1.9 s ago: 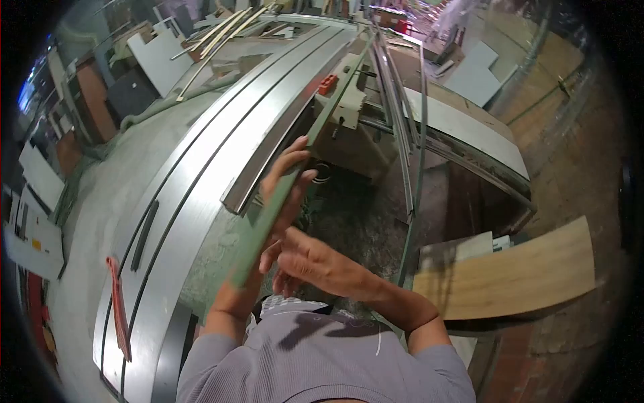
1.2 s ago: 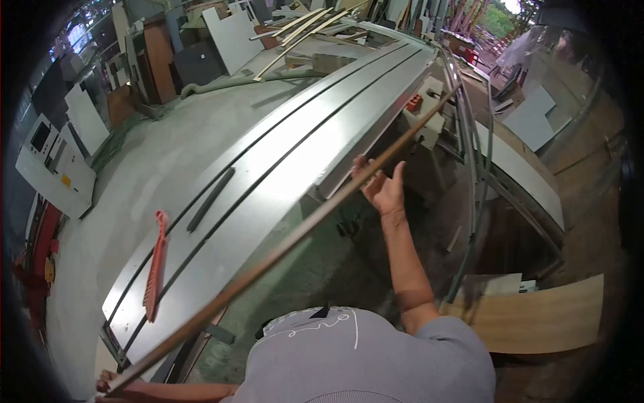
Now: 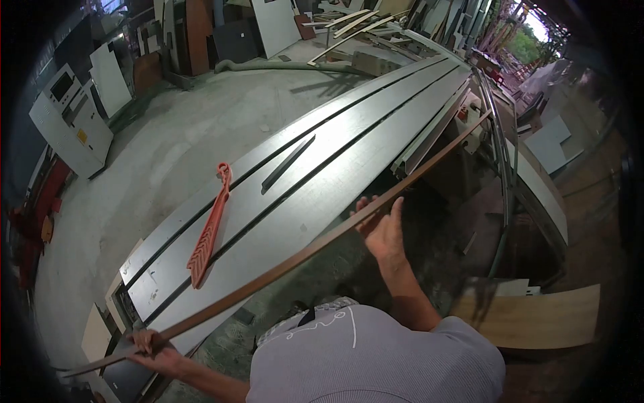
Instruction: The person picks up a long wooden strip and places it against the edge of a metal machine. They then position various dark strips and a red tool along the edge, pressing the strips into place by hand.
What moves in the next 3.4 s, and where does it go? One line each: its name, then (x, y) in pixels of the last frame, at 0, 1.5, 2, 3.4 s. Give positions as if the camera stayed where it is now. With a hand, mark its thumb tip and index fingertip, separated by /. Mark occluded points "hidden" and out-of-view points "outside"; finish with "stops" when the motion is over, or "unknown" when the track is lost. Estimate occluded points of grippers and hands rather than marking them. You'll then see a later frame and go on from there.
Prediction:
long brown wooden strip: (312, 249) (273, 268) (245, 304) (221, 378)
left hand: (125, 352)/(127, 335) (122, 392)/(118, 363) (139, 374)/(141, 358) outside/(171, 384)
right hand: (401, 200)/(375, 198) (249, 280)/(237, 288) (271, 305)/(262, 309) (367, 268)/(353, 259)

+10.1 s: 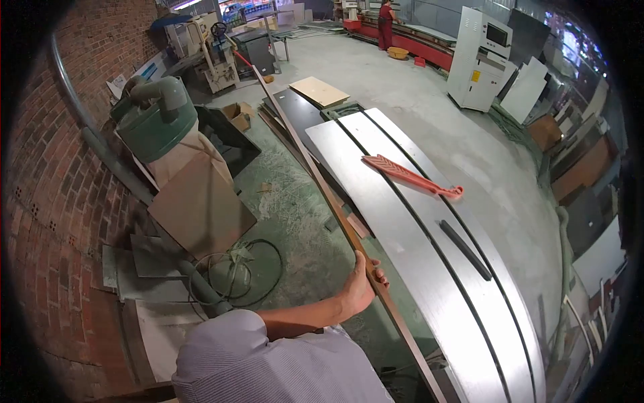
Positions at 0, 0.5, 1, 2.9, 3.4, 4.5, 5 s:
long brown wooden strip: hidden (442, 396) (449, 396) (433, 397) outside outside outside

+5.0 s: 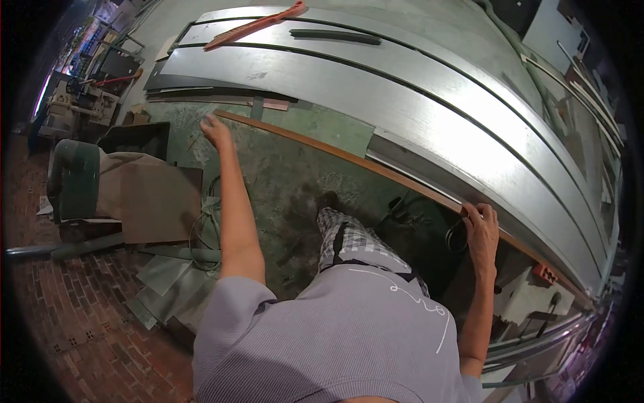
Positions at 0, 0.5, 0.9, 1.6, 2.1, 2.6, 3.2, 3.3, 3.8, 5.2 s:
long brown wooden strip: (402, 180) (456, 212) (491, 232) (541, 263) (562, 285) (575, 302) (604, 295) (608, 280) (567, 209) (401, 87)
left hand: (210, 114)/(205, 118) (230, 118)/(238, 119) (293, 142)/(301, 145) (431, 205)/(427, 202) (501, 238)/(494, 230) (535, 262)/(530, 250) (590, 233)/(583, 225) (591, 203)/(585, 191) (427, 62)/(425, 55) (435, 111)/(457, 91)
right hand: (467, 219)/(468, 207) (484, 236)/(494, 218) (502, 257)/(519, 246) (508, 294)/(521, 290) (520, 269)/(529, 266) (537, 273)/(539, 270) (535, 290)/(537, 282) (533, 293)/(534, 284) (488, 358)/(492, 352) (569, 315)/(564, 310)

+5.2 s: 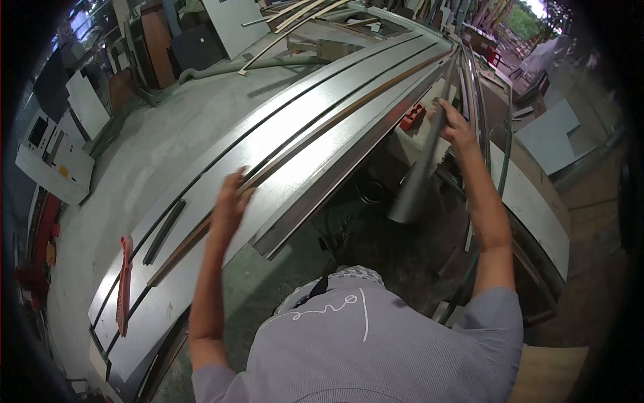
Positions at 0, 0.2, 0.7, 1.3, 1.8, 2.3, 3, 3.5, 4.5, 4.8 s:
long dark grey strip: (439, 121) (316, 114) (175, 285) (176, 373) (180, 393) outside (150, 390) (221, 317) (228, 316) (236, 302)
left hand: (251, 192)/(243, 170) (303, 189)/(283, 162) (208, 270)/(194, 259) outside outside unknown
right hand: (437, 98)/(432, 104) (339, 92)/(328, 99) (166, 351)/(162, 350) (351, 231)/(337, 204) (344, 227)/(347, 188) (271, 244)/(267, 235) (206, 319)/(192, 317) (219, 309)/(202, 289) (251, 295)/(251, 282) (261, 282)/(261, 268)

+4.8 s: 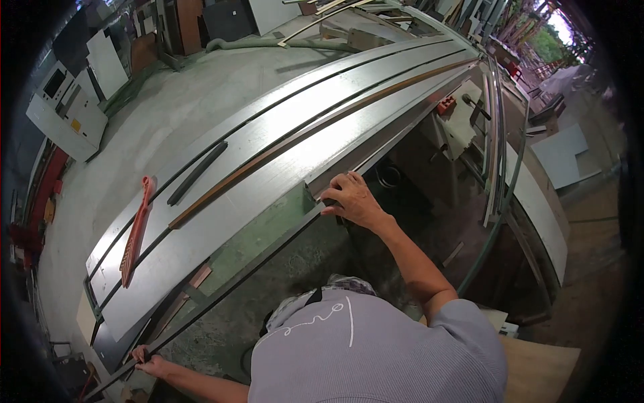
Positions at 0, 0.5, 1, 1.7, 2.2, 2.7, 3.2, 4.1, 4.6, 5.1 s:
long dark grey strip: (282, 242) (308, 209) (341, 181) (347, 187) (348, 177) (347, 174) (365, 164) (424, 114) (423, 116) (412, 126)
left hand: (134, 368)/(130, 351) (148, 328)/(153, 311) (207, 281)/(221, 261) (300, 230)/(312, 206) (295, 231)/(302, 206) (196, 285)/(199, 269) (242, 268)/(244, 250) (381, 153)/(389, 158) (410, 128)/(414, 136) (360, 197)/(352, 196)
right hand: (325, 213)/(327, 198) (363, 173)/(365, 162) (405, 136)/(404, 126) (426, 108)/(419, 101) (363, 170)/(360, 160) (365, 166)/(364, 156) (388, 148)/(389, 139) (439, 91)/(439, 91) (433, 108)/(427, 99) (429, 115)/(423, 109)

